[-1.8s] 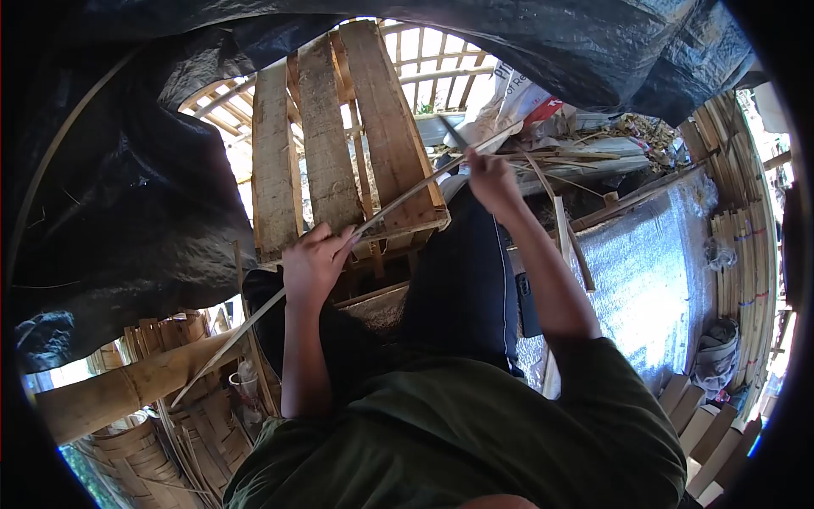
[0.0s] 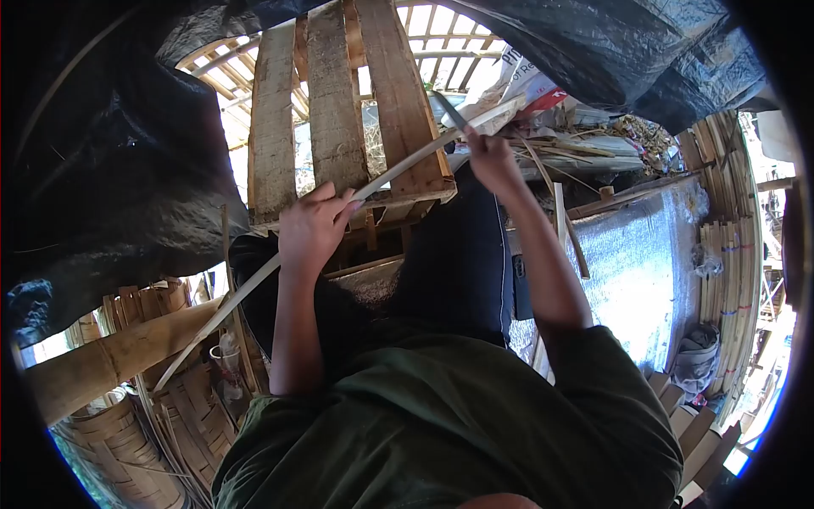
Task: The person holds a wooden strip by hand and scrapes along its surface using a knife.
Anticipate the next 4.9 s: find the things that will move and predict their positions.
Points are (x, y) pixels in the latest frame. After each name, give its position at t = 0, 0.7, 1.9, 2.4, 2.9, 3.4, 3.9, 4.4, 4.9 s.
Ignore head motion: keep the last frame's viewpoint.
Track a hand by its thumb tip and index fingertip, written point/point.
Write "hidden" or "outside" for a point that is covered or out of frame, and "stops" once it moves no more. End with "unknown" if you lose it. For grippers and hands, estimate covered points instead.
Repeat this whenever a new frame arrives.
long thin wooden strip: (359, 196) (359, 195) (375, 184) (371, 186) (371, 186) (374, 180) (382, 172) stops
knife with pink handle: (462, 123) (453, 129) (497, 117) (489, 123) (492, 118) (510, 136) (504, 188) (494, 183) (524, 175)
left hand: (358, 203)/(348, 195) (359, 203)/(350, 195) (386, 182)/(378, 177) (386, 182)/(379, 177) (386, 183)/(379, 177) (384, 178)/(373, 178) (383, 176)/(371, 169) stops
right hand: (476, 125)/(477, 144) (463, 138)/(478, 139) (494, 118)/(492, 144) (487, 120)/(486, 143) (493, 118)/(488, 132) (520, 150)/(521, 176) (506, 163)/(501, 180) (493, 172)/(486, 180) (531, 170)/(524, 191)

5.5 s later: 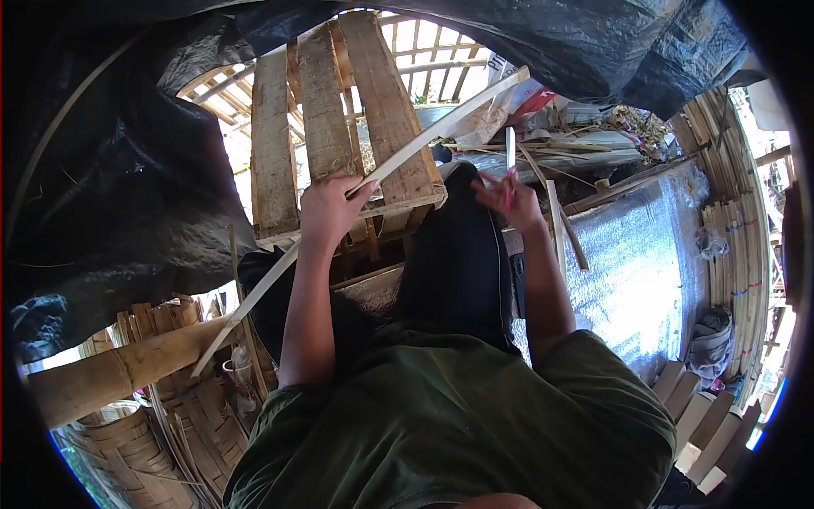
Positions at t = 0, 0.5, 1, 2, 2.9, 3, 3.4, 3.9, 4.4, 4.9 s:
knife with pink handle: (511, 165) (524, 167) (495, 98) (463, 106) (458, 113) (453, 115) (468, 110) (445, 139) (531, 133) (505, 97)
left hand: (374, 185)/(361, 180) (377, 186)/(366, 184) (385, 170)/(376, 164) (385, 169)/(375, 168) (386, 169)/(374, 176) (386, 168)/(374, 175) (385, 168)/(375, 174) (385, 168)/(373, 174) (384, 170)/(373, 168) (385, 173)/(377, 168)
right hand: (516, 172)/(507, 187) (524, 183)/(512, 192) (503, 102)/(497, 117) (477, 105)/(481, 125) (459, 112)/(468, 131) (459, 114)/(469, 131) (455, 116)/(467, 140) (457, 140)/(466, 168) (528, 137)/(517, 145) (507, 96)/(516, 116)

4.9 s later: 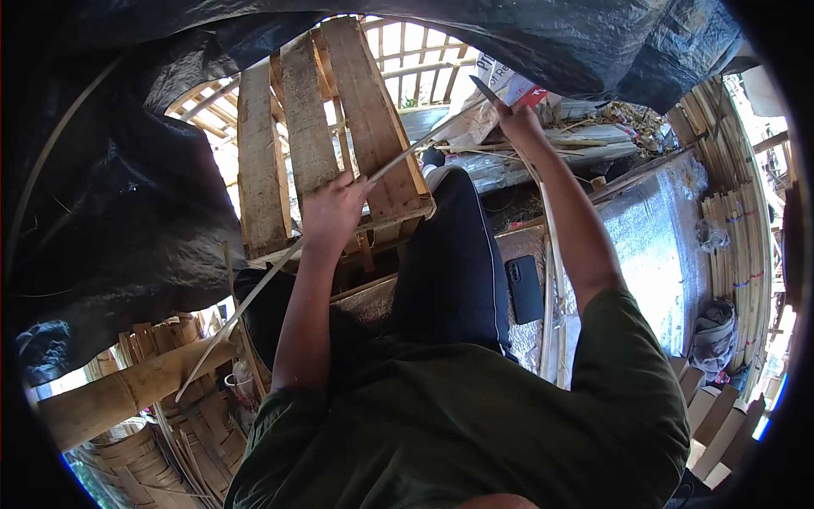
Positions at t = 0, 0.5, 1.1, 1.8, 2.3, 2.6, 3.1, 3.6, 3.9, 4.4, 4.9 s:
knife with pink handle: (493, 99) (495, 94) (455, 111) (459, 114) (467, 111) (471, 111) (455, 118) (440, 122) (468, 114) (451, 125) (437, 114)
right hand: (495, 98)/(506, 118) (488, 98)/(499, 123) (462, 108)/(474, 133) (464, 116)/(472, 136) (466, 115)/(470, 137) (473, 113)/(475, 132) (465, 119)/(470, 136) (455, 122)/(457, 140) (456, 122)/(463, 147) (449, 123)/(460, 148) (433, 121)/(442, 139)

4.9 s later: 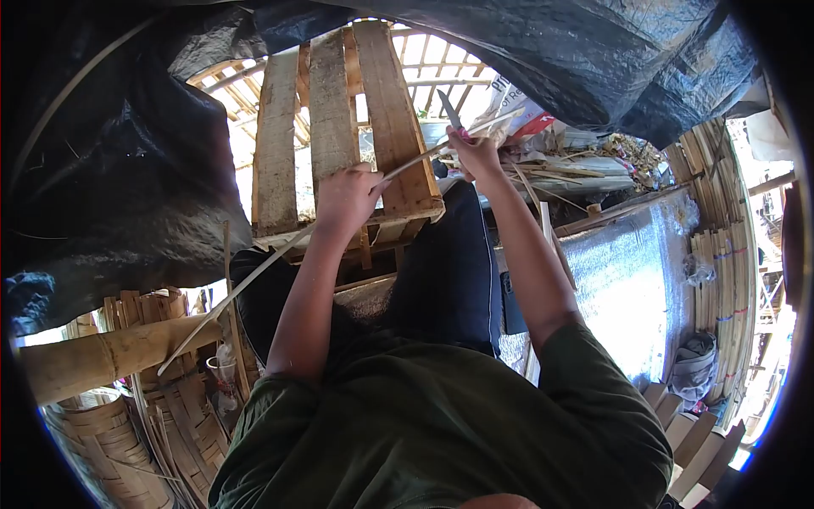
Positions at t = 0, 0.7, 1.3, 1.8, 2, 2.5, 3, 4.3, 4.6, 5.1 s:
knife with pink handle: (457, 125) (483, 118) (463, 126) (463, 127) (463, 129) (480, 128) (466, 132) (436, 141) (478, 211) (493, 189)
left hand: (383, 183)/(372, 187) (352, 192)/(349, 186) stops
right hand: (452, 130)/(457, 148) (484, 119)/(485, 143) (474, 129)/(473, 155) (470, 130)/(470, 154) (470, 132)/(471, 154) (475, 132)/(477, 156) (469, 128)/(474, 151) (437, 144)/(454, 167) (484, 207)/(483, 233) (499, 195)/(483, 202)

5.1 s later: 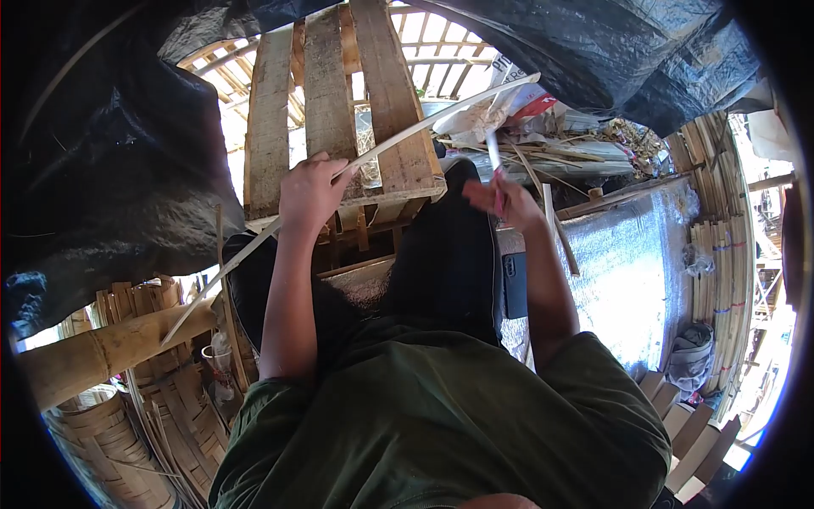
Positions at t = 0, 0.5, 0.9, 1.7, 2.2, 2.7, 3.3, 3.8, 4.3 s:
knife with pink handle: (496, 169) (499, 176) (479, 112) (457, 104) (450, 104) (462, 100) (426, 112) (429, 112) (436, 114)
right hand: (502, 176)/(485, 182) (505, 177)/(496, 192) (484, 118)/(477, 137) (460, 101)/(466, 125) (460, 104)/(460, 133) (463, 103)/(462, 131) (443, 104)/(448, 128) (436, 107)/(450, 132) (432, 114)/(442, 135)

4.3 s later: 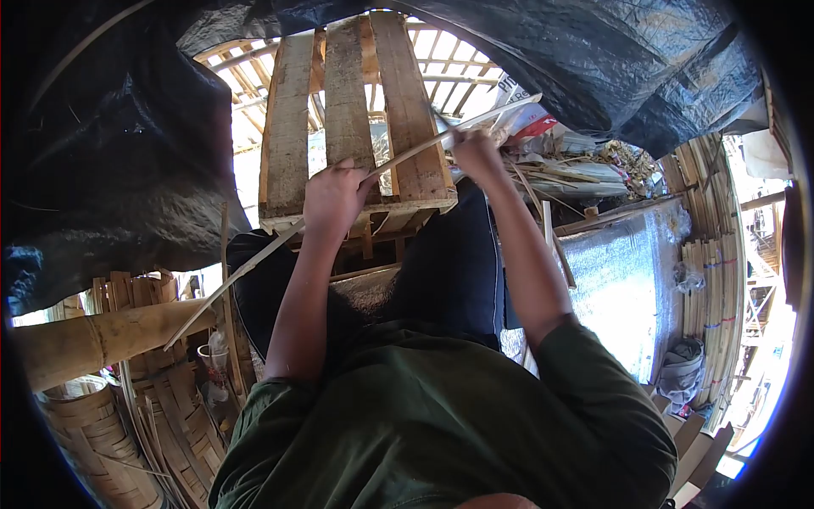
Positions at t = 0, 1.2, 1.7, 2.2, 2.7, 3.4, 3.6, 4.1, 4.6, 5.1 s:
long thin wooden strip: (366, 179) (359, 183) (356, 183) (354, 184) (353, 186) (356, 191) (346, 195) (345, 191) (352, 190) (352, 188)
knife with pink handle: (450, 129) (470, 125) (455, 131) (448, 136) (426, 144) (467, 114) (471, 106) (477, 106) (450, 128) (450, 126)
left hand: (374, 177)/(362, 179) (374, 181)/(356, 186) (375, 180)/(356, 184) (374, 181)/(355, 187) (372, 182)/(354, 186) (360, 194)/(351, 190) (334, 206)/(329, 197) (332, 196)/(327, 196) (351, 194)/(343, 194) (353, 189)/(341, 196)
right hand: (448, 129)/(454, 149) (460, 126)/(471, 147) (446, 133)/(459, 154) (453, 135)/(464, 155) (434, 144)/(447, 172) (456, 134)/(465, 141) (463, 126)/(469, 136) (475, 115)/(481, 128) (460, 126)/(470, 139) (457, 124)/(464, 146)

